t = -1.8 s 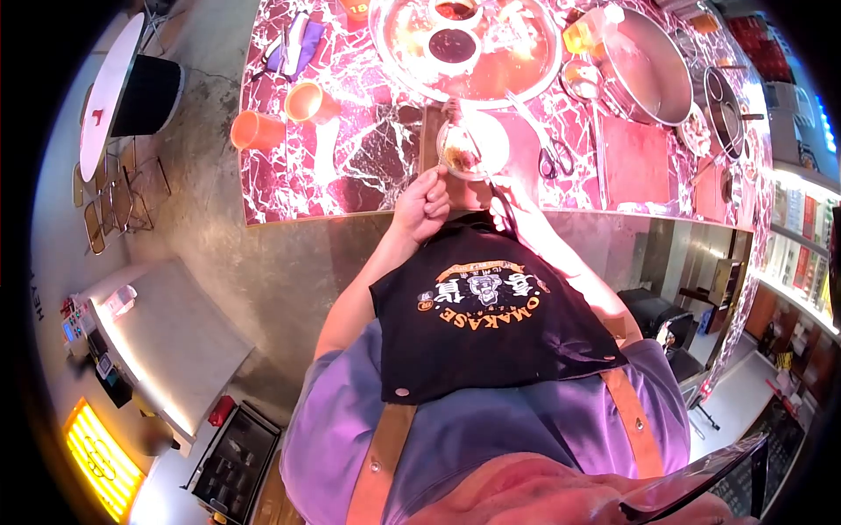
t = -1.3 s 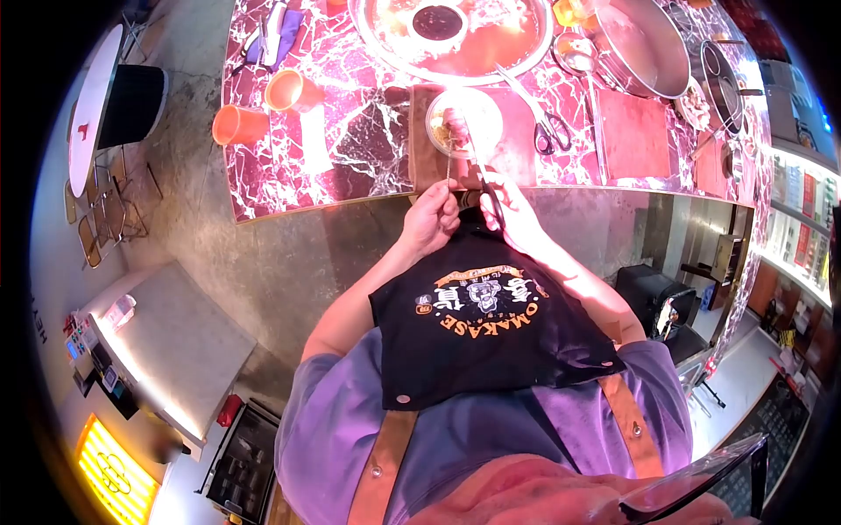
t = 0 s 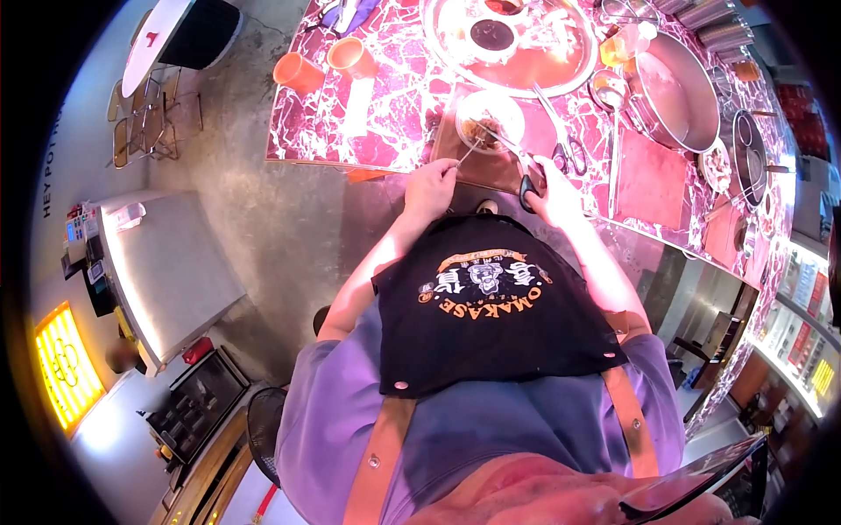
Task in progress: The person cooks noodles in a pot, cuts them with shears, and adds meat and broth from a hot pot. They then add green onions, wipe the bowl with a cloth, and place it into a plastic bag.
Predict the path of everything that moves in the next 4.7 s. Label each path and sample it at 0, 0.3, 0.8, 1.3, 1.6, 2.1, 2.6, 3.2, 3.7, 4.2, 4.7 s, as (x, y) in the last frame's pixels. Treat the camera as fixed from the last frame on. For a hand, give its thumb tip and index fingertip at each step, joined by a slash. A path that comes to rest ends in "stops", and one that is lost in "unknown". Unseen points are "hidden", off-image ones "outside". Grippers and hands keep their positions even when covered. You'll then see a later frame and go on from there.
black-handled kitchen shears: (518, 156) (519, 156) (524, 165) (528, 166) (527, 158) (540, 159) (526, 160) (525, 163) (518, 163) (522, 168) (519, 170)
right hand: (531, 196)/(537, 163) (533, 197)/(540, 163) (530, 201)/(538, 173) (533, 201)/(542, 170) (533, 189)/(541, 158) (540, 194)/(550, 166) (530, 193)/(539, 162) (535, 196)/(536, 169) (517, 198)/(529, 170) (519, 208)/(530, 183) (518, 206)/(530, 180)

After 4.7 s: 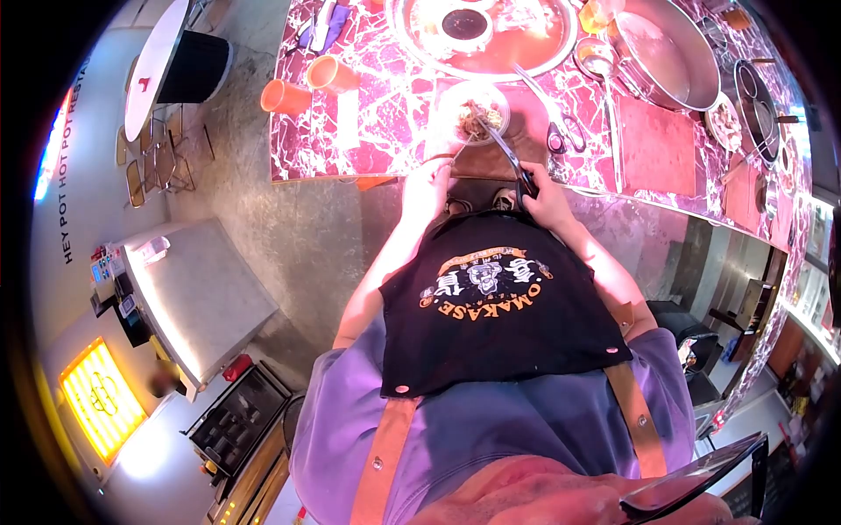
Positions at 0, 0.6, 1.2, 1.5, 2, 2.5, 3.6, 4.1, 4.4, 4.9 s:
black-handled kitchen shears: (510, 156) (507, 151) (502, 149) (511, 151) (504, 154) (499, 147) (502, 143) (517, 150) (520, 149) (523, 145)
thin metal skewer: (461, 148) (456, 148) (458, 145) (454, 146) (455, 147) (452, 144) (451, 145) (448, 145) (446, 137) (456, 134)
left hand: (446, 168)/(452, 161) (443, 168)/(447, 162) (444, 167)/(448, 160) (439, 165)/(441, 159) (440, 166)/(442, 161) (438, 166)/(439, 158) (435, 166)/(438, 167) (430, 164)/(433, 157) (430, 157)/(432, 149) (440, 155)/(443, 147)
right hand: (513, 194)/(523, 165) (515, 188)/(524, 157) (503, 185)/(514, 159) (516, 192)/(527, 162) (511, 190)/(519, 163) (511, 184)/(518, 153) (515, 182)/(523, 148) (543, 186)/(536, 154) (537, 186)/(541, 149) (541, 185)/(544, 154)

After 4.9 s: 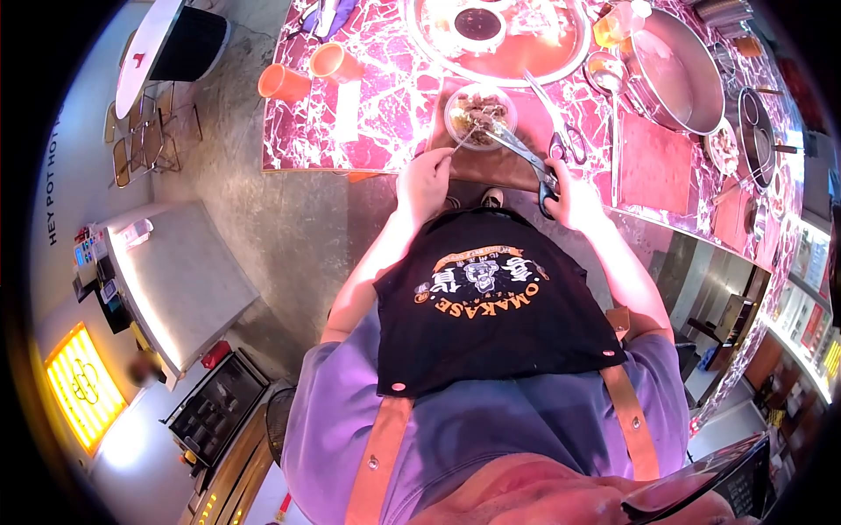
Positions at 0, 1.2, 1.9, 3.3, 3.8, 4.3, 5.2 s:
black-handled kitchen shears: (530, 156) (529, 155) (518, 150) (559, 6) outside outside outside
thin metal skewer: (464, 139) (461, 144) (432, 148) (462, 38) outside outside outside
left hand: (446, 159)/(448, 150) (444, 163)/(453, 162) (405, 174)/(412, 171) (435, 57)/(439, 50) outside outside outside
right hand: (544, 198)/(549, 166) (542, 189)/(545, 158) (529, 186)/(531, 159) (571, 7)/(572, 2) outside outside (563, 8)/outside

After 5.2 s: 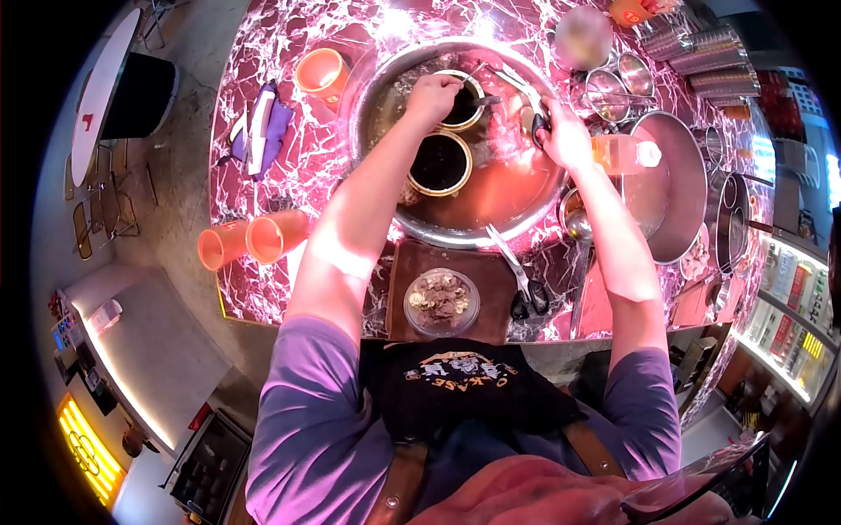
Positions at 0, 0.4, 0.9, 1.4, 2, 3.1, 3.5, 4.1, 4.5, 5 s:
black-handled kitchen shears: (531, 96) (530, 96) (524, 91) (512, 86) (504, 323) (495, 362) (486, 363) (488, 365) (505, 377) (489, 353)
thin metal skewer: (470, 75) (458, 73) (448, 60) (453, 56) (421, 296) (411, 335) (413, 345) (414, 337) (411, 328) (404, 370)
small piece of cooked meat: hidden (479, 59) (475, 57) (476, 46) (448, 283) (438, 326) (436, 337) (442, 331) (442, 325) hidden
left hand: (459, 85)/(460, 87) (447, 81)/(450, 82) (433, 74)/(437, 71) (436, 69)/(437, 66) (403, 307)/(413, 302) (402, 346)/(409, 344) (408, 357)/(413, 354) (407, 351)/(413, 345) (390, 336)/(394, 333) (380, 378)/(381, 366)
right hand: (545, 131)/(548, 99) (542, 134)/(549, 100) (544, 125)/(538, 95) (531, 119)/(528, 90) (516, 362)/(524, 331) (525, 390)/(512, 366) (511, 395)/(505, 368) (503, 395)/(504, 365) (531, 413)/(524, 385) (506, 381)/(503, 362)

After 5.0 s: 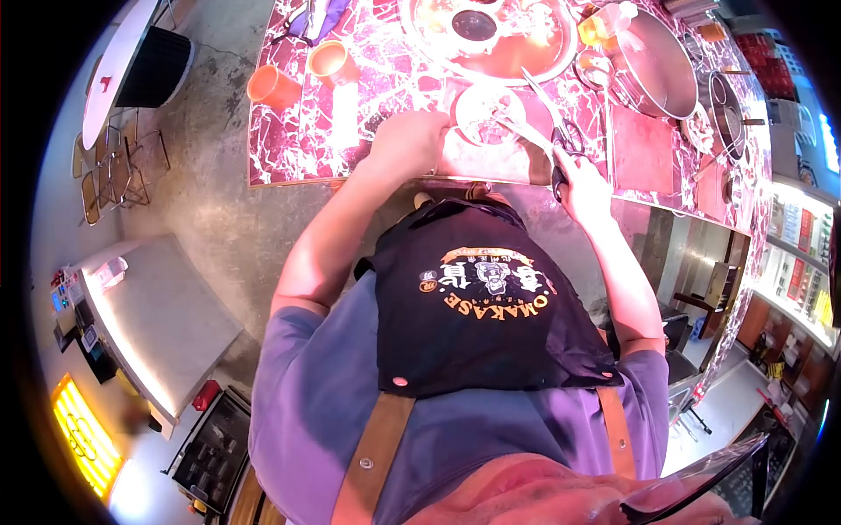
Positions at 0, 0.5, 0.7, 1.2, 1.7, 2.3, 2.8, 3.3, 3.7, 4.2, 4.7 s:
black-handled kitchen shears: (544, 146) (538, 122) (521, 127) (527, 124) stops
clear plastic takeaway bowl: (490, 115) (490, 115) (490, 115) (488, 114) (494, 115) (538, 48) outside stops
thin metal skewer: (469, 123) (456, 95) (450, 104) hidden hidden hidden hidden hidden hidden hidden hidden
left hand: (444, 132)/(443, 130) (427, 113)/(437, 106) (446, 132)/(446, 118) (457, 146)/(455, 133) (467, 133)/(470, 135) (507, 68)/(510, 75) (550, 2)/(553, 5) stops
right hand: (565, 182)/(559, 147) (534, 151)/(549, 128) (519, 153)/(526, 127) (589, 154)/(593, 143) (678, 33)/(683, 26) (616, 1)/outside outside outside outside (616, 0)/outside outside

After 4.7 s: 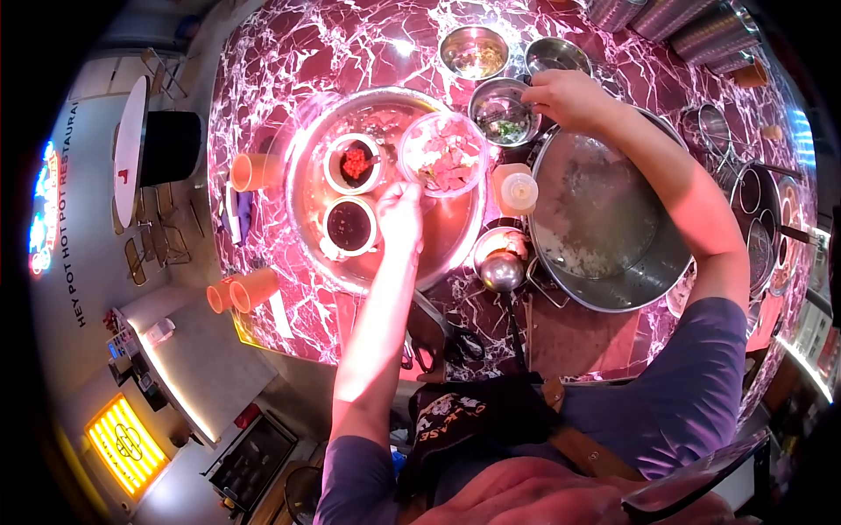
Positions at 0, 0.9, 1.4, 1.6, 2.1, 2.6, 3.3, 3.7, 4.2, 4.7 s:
clear plastic takeaway bowl: (443, 155) (436, 155) (431, 160) (426, 157) (425, 138) (434, 98) (431, 114) (461, 99) (447, 109) (426, 110)
metal tongs: (520, 105) (529, 106) (505, 108) (510, 119) (489, 47) (481, 58) (586, 69) (527, 64) (570, 84) (485, 37)
left hand: (413, 183)/(418, 190) (408, 186)/(413, 193) (405, 188)/(408, 200) (398, 188)/(404, 194) (399, 170)/(401, 181) (406, 127)/(411, 135) (399, 144)/(401, 159) (426, 128)/(430, 135) (411, 139)/(418, 150) (397, 142)/(400, 157)
right hand: (540, 111)/(528, 100) (558, 106)/(547, 93) (546, 106)/(539, 93) (524, 125)/(516, 107) (507, 39)/(509, 37) (531, 58)/(525, 40) (602, 69)/(600, 64) (578, 65)/(574, 51) (585, 86)/(579, 76) (531, 31)/(529, 17)

